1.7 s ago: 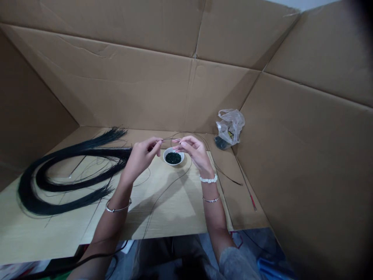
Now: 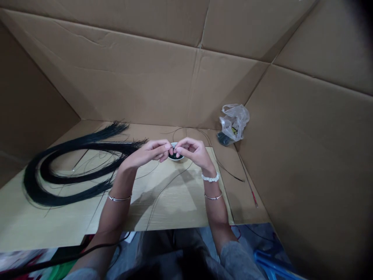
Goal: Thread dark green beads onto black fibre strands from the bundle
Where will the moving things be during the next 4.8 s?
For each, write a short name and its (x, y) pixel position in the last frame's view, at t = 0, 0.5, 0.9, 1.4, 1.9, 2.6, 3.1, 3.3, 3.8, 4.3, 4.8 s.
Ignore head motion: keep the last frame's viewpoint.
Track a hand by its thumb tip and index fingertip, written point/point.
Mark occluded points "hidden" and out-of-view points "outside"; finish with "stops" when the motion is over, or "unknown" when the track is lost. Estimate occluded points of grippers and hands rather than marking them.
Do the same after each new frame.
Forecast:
black fibre strand with dark green beads: (173, 149) (176, 142) (176, 139) (170, 143) (172, 148) (176, 144) (175, 140) (174, 139) (172, 147) (173, 148) (170, 150)
left hand: (171, 146)/(170, 156) (166, 133)/(176, 149) (162, 128)/(175, 142) (158, 126)/(176, 141) (165, 133)/(179, 149) (168, 151)/(172, 154) (173, 146)/(171, 151) (172, 145)/(169, 149) (166, 150)/(166, 154) (168, 150)/(170, 152) (169, 143)/(175, 150)
right hand: (175, 150)/(176, 149) (185, 141)/(186, 141) (191, 138)/(192, 138) (179, 145)/(179, 146) (184, 153)/(184, 155) (201, 139)/(201, 140) (198, 143)/(199, 144) (195, 147)/(195, 148) (190, 151)/(191, 152) (186, 152)/(186, 153) (181, 152)/(181, 154)

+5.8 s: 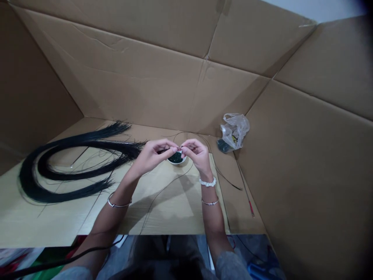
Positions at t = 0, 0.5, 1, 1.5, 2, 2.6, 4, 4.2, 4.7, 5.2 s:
black fibre strand with dark green beads: (178, 150) (174, 152) (175, 156) (175, 158) (176, 158) (175, 155) (177, 149) stops
left hand: (179, 150)/(178, 151) (177, 155)/(178, 155) (176, 159)/(176, 160) (175, 160)/(176, 160) (176, 161)/(176, 161) (175, 157)/(175, 156) (175, 153)/(175, 150) stops
right hand: (181, 148)/(182, 146) (179, 154)/(180, 152) (178, 160)/(178, 158) (178, 161)/(179, 159) (178, 161)/(179, 159) (179, 157)/(180, 153) (179, 151)/(182, 149) stops

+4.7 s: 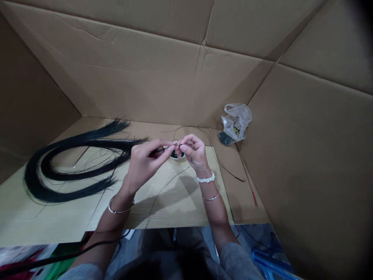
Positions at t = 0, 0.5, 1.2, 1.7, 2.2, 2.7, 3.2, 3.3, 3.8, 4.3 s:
right hand: (179, 147)/(182, 144) (178, 148)/(181, 145) (178, 149)/(180, 146) (178, 145)/(178, 144) (177, 144)/(176, 144) (177, 144)/(175, 143) stops

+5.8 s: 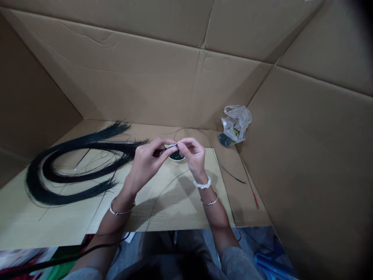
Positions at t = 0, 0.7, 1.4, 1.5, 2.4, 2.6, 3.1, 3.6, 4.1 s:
black fibre strand with dark green beads: (174, 145) (175, 144) (181, 144) (181, 144) (181, 145) (181, 145) (181, 145) (182, 143) (193, 157)
left hand: (176, 150)/(175, 145) (174, 149)/(173, 148) (175, 148)/(178, 151) (176, 149)/(178, 152) (177, 146)/(176, 157) (178, 147)/(175, 158) (178, 147)/(176, 157) (175, 145)/(176, 154) (187, 163)/(186, 166)
right hand: (177, 144)/(178, 145) (181, 142)/(181, 143) (200, 134)/(198, 137) (201, 133)/(199, 137) (197, 137)/(196, 139) (197, 138)/(197, 140) (197, 138)/(196, 140) (201, 132)/(199, 135) (202, 152)/(200, 154)

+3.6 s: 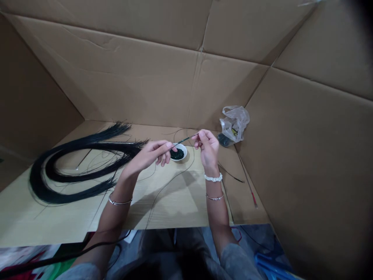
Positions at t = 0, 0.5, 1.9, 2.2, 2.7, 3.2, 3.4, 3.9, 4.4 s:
black fibre strand with dark green beads: (181, 142) (192, 157) (192, 165) stops
left hand: (173, 144)/(175, 154) (185, 163)/(185, 166) (190, 170)/(185, 170) (190, 171)/(186, 171) (189, 175)/(184, 173) (188, 173)/(184, 173) (190, 173)/(185, 170) stops
right hand: (199, 132)/(197, 135) (201, 152)/(199, 153) (199, 161)/(193, 158) (199, 163)/(193, 160) (201, 162)/(196, 162) (200, 163)/(196, 164) (199, 163)/(194, 164) (195, 166)/(191, 164) (200, 164)/(198, 166)

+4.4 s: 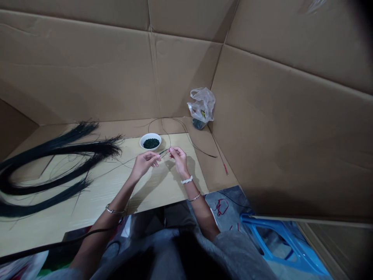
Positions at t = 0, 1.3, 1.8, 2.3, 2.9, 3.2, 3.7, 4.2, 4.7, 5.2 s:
black fibre strand with dark green beads: (163, 152) (163, 155) (162, 154) (154, 152) stops
black fibre strand with dark green beads: (195, 147) (195, 147) (195, 147) (193, 145) (185, 137) (179, 142) (178, 146) (186, 147) stops
left hand: (161, 156)/(159, 158) (162, 161)/(157, 161) (160, 158)/(158, 158) (155, 154)/(153, 154) (153, 154)/(151, 155) (150, 154)/(149, 155) (150, 154)/(148, 155) (150, 153)/(148, 154) (148, 151)/(147, 153) (153, 153)/(152, 154)
right hand: (171, 148)/(170, 151) (170, 151)/(168, 152) (180, 148)/(177, 148) (216, 154)/(217, 152) (209, 132)/(210, 132) (192, 122)/(191, 125) (190, 128)/(186, 132) (200, 134)/(200, 129) (162, 143)/(160, 143) (154, 141)/(151, 144)

